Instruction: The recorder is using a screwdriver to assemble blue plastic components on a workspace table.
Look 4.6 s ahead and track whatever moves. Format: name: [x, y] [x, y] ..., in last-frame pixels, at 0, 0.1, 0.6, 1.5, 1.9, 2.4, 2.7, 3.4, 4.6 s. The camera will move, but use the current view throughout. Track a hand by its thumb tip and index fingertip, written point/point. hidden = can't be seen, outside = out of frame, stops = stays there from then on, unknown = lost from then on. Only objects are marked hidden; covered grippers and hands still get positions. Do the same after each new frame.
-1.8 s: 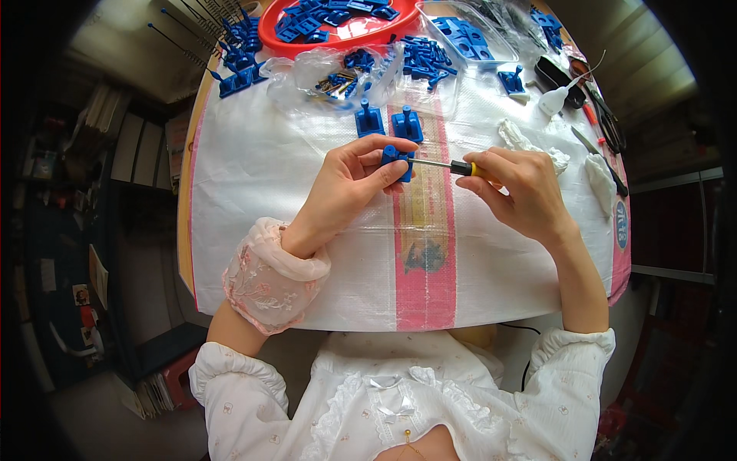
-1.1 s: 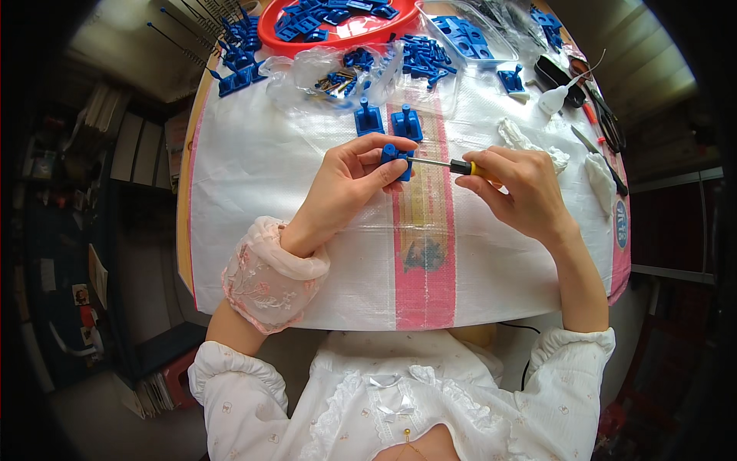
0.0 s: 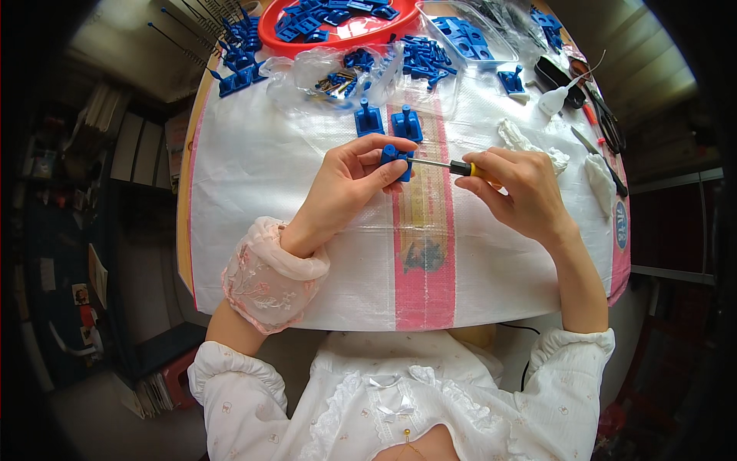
right hand: [464, 183]/[476, 171] [462, 180]/[481, 176] [466, 184]/[472, 166] [462, 180]/[480, 176] [464, 182]/[478, 172] [463, 180]/[480, 175] [466, 185]/[474, 167] [468, 181]/[475, 188] [462, 186]/[489, 176]

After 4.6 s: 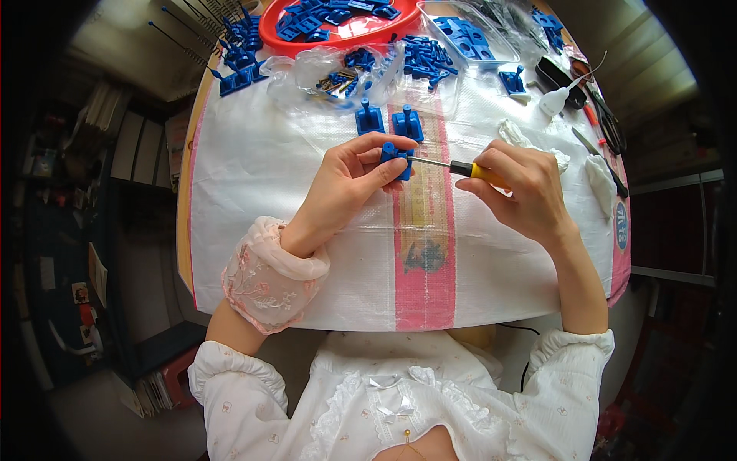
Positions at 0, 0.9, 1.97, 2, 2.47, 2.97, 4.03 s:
right hand: [462, 187]/[489, 177] [463, 179]/[492, 179] [462, 178]/[489, 175] [462, 178]/[489, 176] [466, 178]/[480, 163] [463, 177]/[482, 171] [465, 176]/[484, 169]

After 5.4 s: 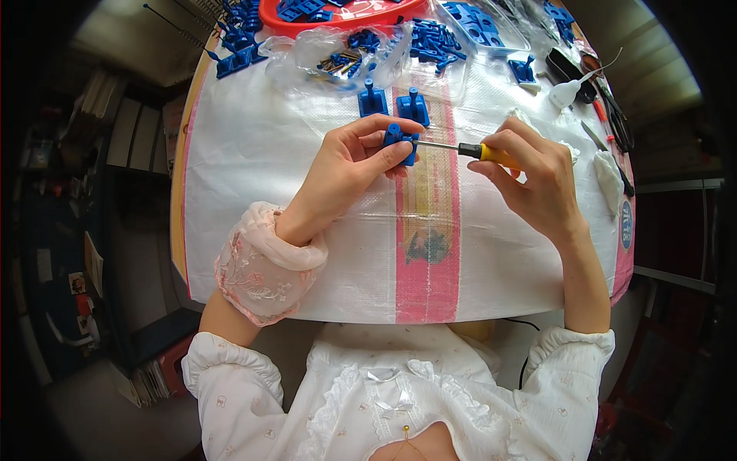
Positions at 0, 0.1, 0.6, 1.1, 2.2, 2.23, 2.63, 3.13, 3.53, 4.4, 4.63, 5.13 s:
yellow and black screwdriver: [470, 150] [470, 148] [468, 152] [469, 154] [466, 152] [467, 152] [468, 154] [466, 150] [472, 171] [468, 147] stops
right hand: [476, 165]/[493, 150] [475, 163]/[490, 147] [475, 162]/[489, 156] [477, 164]/[492, 149] [472, 163]/[494, 160] [473, 164]/[493, 160] [474, 164]/[492, 148] [474, 164]/[493, 154] [471, 166]/[492, 167] [473, 164]/[483, 142] [471, 166]/[484, 149] [479, 161]/[493, 150]

